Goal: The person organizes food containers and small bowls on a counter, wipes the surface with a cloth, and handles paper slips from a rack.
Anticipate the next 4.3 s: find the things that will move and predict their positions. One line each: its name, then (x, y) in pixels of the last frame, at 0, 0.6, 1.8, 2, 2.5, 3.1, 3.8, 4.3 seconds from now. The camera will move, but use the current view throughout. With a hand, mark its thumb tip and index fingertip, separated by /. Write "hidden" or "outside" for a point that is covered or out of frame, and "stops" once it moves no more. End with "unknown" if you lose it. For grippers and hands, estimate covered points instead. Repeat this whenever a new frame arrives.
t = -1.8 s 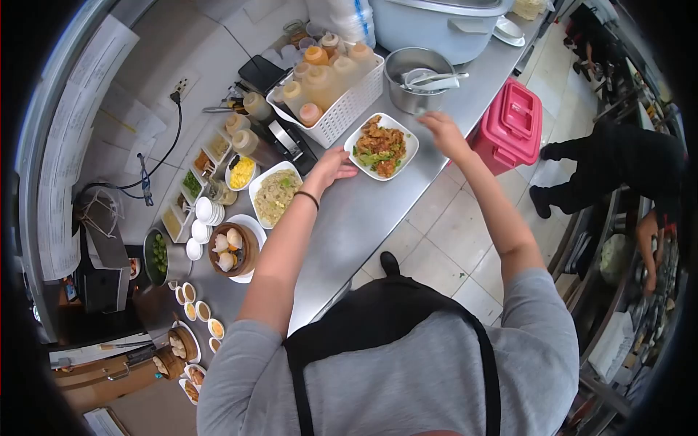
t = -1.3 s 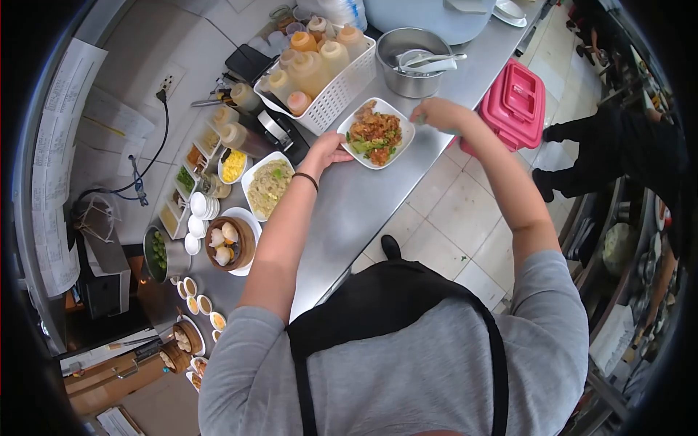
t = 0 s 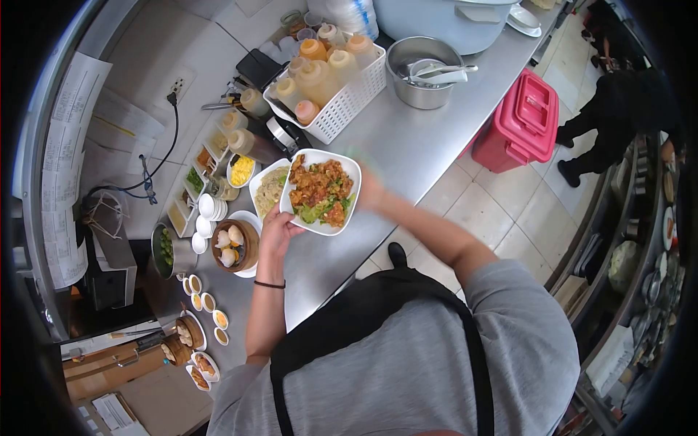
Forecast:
white square dish of fried meat and lettuce: (321, 192) (319, 228) (245, 294) (246, 313) (236, 299) stops
green cloth: (362, 169) (501, 164) (309, 261) (371, 187) (300, 246) (467, 142) (378, 138) (378, 138)
left hand: (291, 212)/(295, 196) (287, 252)/(290, 232) (241, 321)/(239, 310) (245, 335)/(243, 325) (244, 321)/(238, 313) (243, 321)/(240, 316) (253, 342)/(256, 334) (274, 420)/(274, 418)
right hand: (339, 186)/(332, 169) (490, 151)/(497, 136) (280, 272)/(272, 271) (338, 201)/(339, 189) (287, 289)/(271, 274) (445, 155)/(448, 140) (297, 195)/(295, 187) (235, 399)/(225, 396)

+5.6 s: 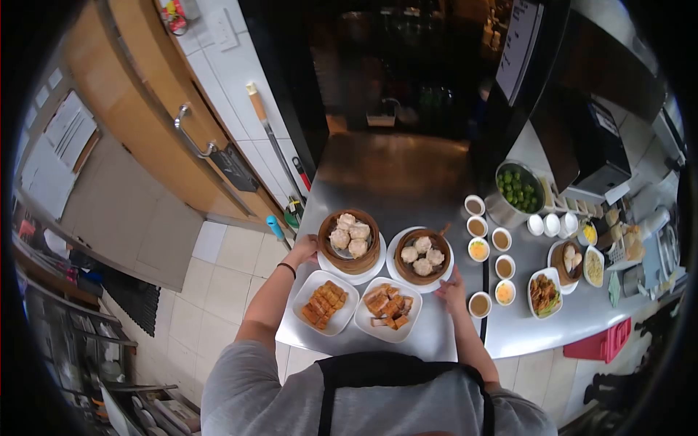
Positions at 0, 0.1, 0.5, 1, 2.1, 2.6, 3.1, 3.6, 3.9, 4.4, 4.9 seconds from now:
white square dish of fried meat and lettuce: (544, 293) (544, 293) (544, 293) (544, 293) (544, 293) (544, 293) (544, 293) (543, 294) (537, 303) (388, 314) (337, 298)
tall bamboo dumpling steamer on a plate: (350, 241) (351, 240) (350, 187) (344, 149) stops
shallow bamboo dumpling steamer on a plate: (421, 256) (421, 256) (415, 202) (401, 166) stops
white dish of fried rolls: (325, 303) (325, 303) (325, 303) (325, 303) (344, 223) (355, 200) stops
white dish of sliced crispy pork: (388, 308) (388, 308) (388, 308) (388, 308) (413, 226) (407, 208) stops
white square dish of fried rice: (593, 266) (593, 266) (593, 266) (593, 266) (593, 266) (593, 266) (593, 266) (595, 273) (597, 292) (544, 316) (410, 315)
left hand: (321, 242)/(325, 241) (320, 240)/(324, 240) (328, 204)/(326, 203) (328, 169)/(328, 169) (322, 234)/(326, 224) (333, 214)/(326, 202) (531, 328)/(526, 314) (538, 315)/(535, 298) (530, 328)/(528, 308) (387, 339)/(378, 325) (348, 319)/(334, 305)
right hand: (441, 280)/(454, 265) (441, 279)/(453, 263) (429, 225)/(441, 214) (417, 182)/(426, 172) (431, 240)/(437, 231) (475, 237)/(480, 225) (602, 292)/(601, 292) (598, 288)/(597, 282) (601, 308)/(601, 301) (563, 327)/(560, 313) (436, 325)/(430, 315)

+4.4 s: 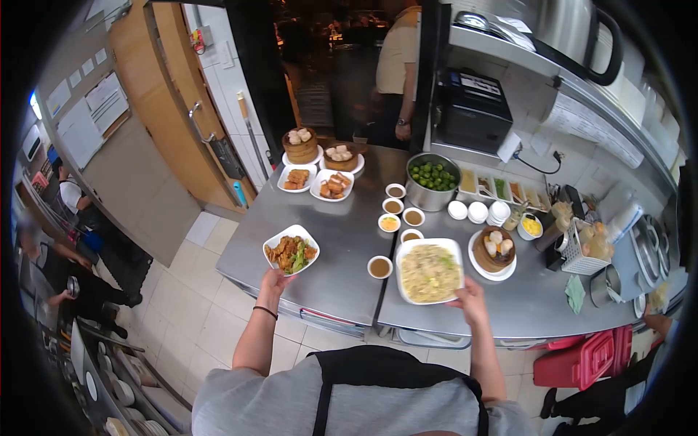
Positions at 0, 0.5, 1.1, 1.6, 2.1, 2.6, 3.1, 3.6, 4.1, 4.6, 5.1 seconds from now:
white square dish of fried meat and lettuce: (291, 251) (265, 241) (263, 236) stops
green cloth: (575, 293) (575, 293) (575, 293) (575, 293) (575, 293) (575, 293) (575, 293) (575, 293) (575, 293) (575, 293) (561, 299)
white square dish of fried rice: (430, 271) (312, 260) (307, 248) (307, 248) (307, 247) (311, 239) (310, 238) (324, 238) (337, 240) stops
bamboo steamer of dumplings and carrot on a plate: (493, 250) (493, 250) (493, 250) (495, 250) (480, 280) (337, 291) (283, 281) (284, 276) (290, 271) stops
left hand: (284, 267)/(283, 258) (267, 256)/(261, 246) (266, 252)/(262, 250) (270, 256)/(272, 256) (291, 257)/(296, 258) (293, 248)/(297, 248) (262, 281)/(266, 281) (258, 269)/(263, 269) (262, 260)/(267, 259) (251, 286)/(253, 286) (273, 338)/(271, 338)
right hand: (454, 287)/(452, 272) (328, 268)/(327, 261) (506, 264)/(514, 264) (496, 271)/(495, 275) (492, 302)/(500, 297) (366, 297)/(369, 285) (312, 278)/(315, 274) (343, 248)/(346, 241) (368, 254)/(369, 245) (550, 317)/(550, 316) (563, 300)/(569, 296)

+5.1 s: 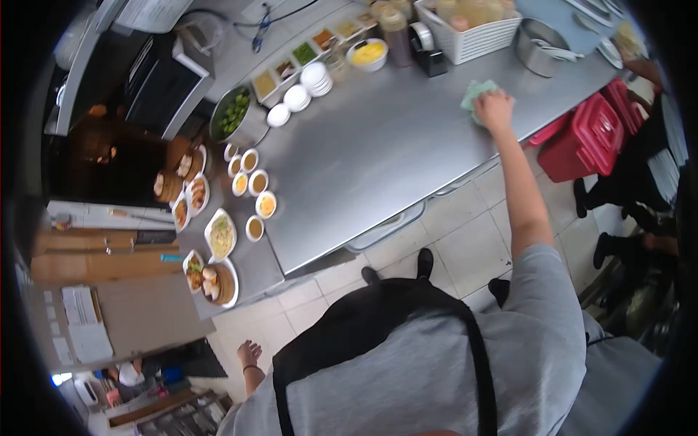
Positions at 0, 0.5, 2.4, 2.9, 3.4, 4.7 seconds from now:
green cloth: (480, 98) (308, 183) (396, 136) stops
small brown serving spoon: hidden hidden hidden (441, 182) (442, 188) (214, 215)
left hand: (249, 336)/(251, 336) (275, 321)/(279, 321) unknown
right hand: (478, 101)/(484, 90) (310, 189)/(306, 178) (476, 164)/(462, 156) (464, 180)/(450, 174) (453, 182)/(449, 180) (205, 211)/(204, 202)

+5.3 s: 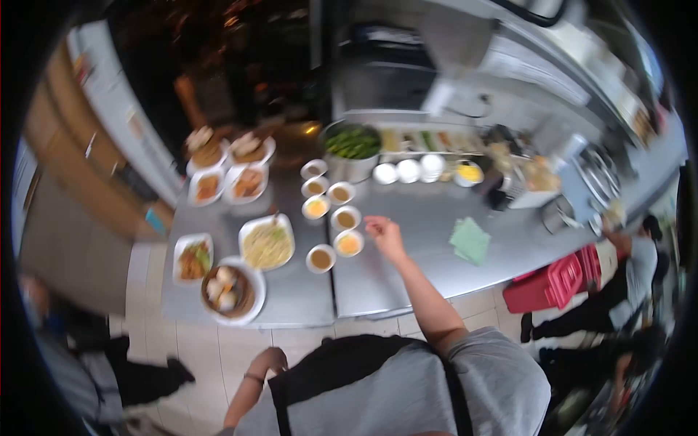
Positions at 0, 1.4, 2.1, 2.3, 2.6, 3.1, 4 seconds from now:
white paper order slip: hidden (548, 80) (548, 80) (551, 80) (548, 85) outside hidden
left hand: (284, 363)/(286, 359) (539, 82)/(534, 78) (537, 84)/(533, 79) (546, 78)/(541, 71) (540, 92)/(542, 91) outside (553, 85)/(554, 78)
right hand: (369, 224)/(367, 218) (569, 64)/(569, 53) (575, 71)/(581, 62) (579, 73)/(583, 64) (576, 72)/(580, 61) (577, 68)/(582, 61) (600, 103)/(599, 96)

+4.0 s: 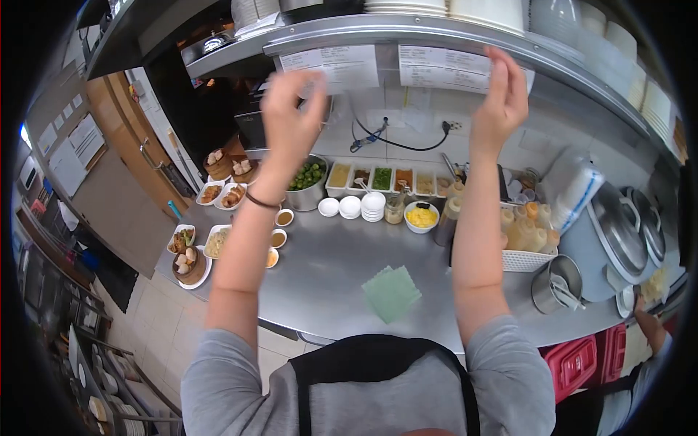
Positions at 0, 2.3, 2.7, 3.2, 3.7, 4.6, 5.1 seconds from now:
green cloth: (392, 293) (392, 293) (392, 286) (393, 274) (395, 262) (538, 317) (495, 315)
white square dish of orange sauced food: hidden hidden hidden (514, 308) (514, 308) (512, 312) (472, 309)

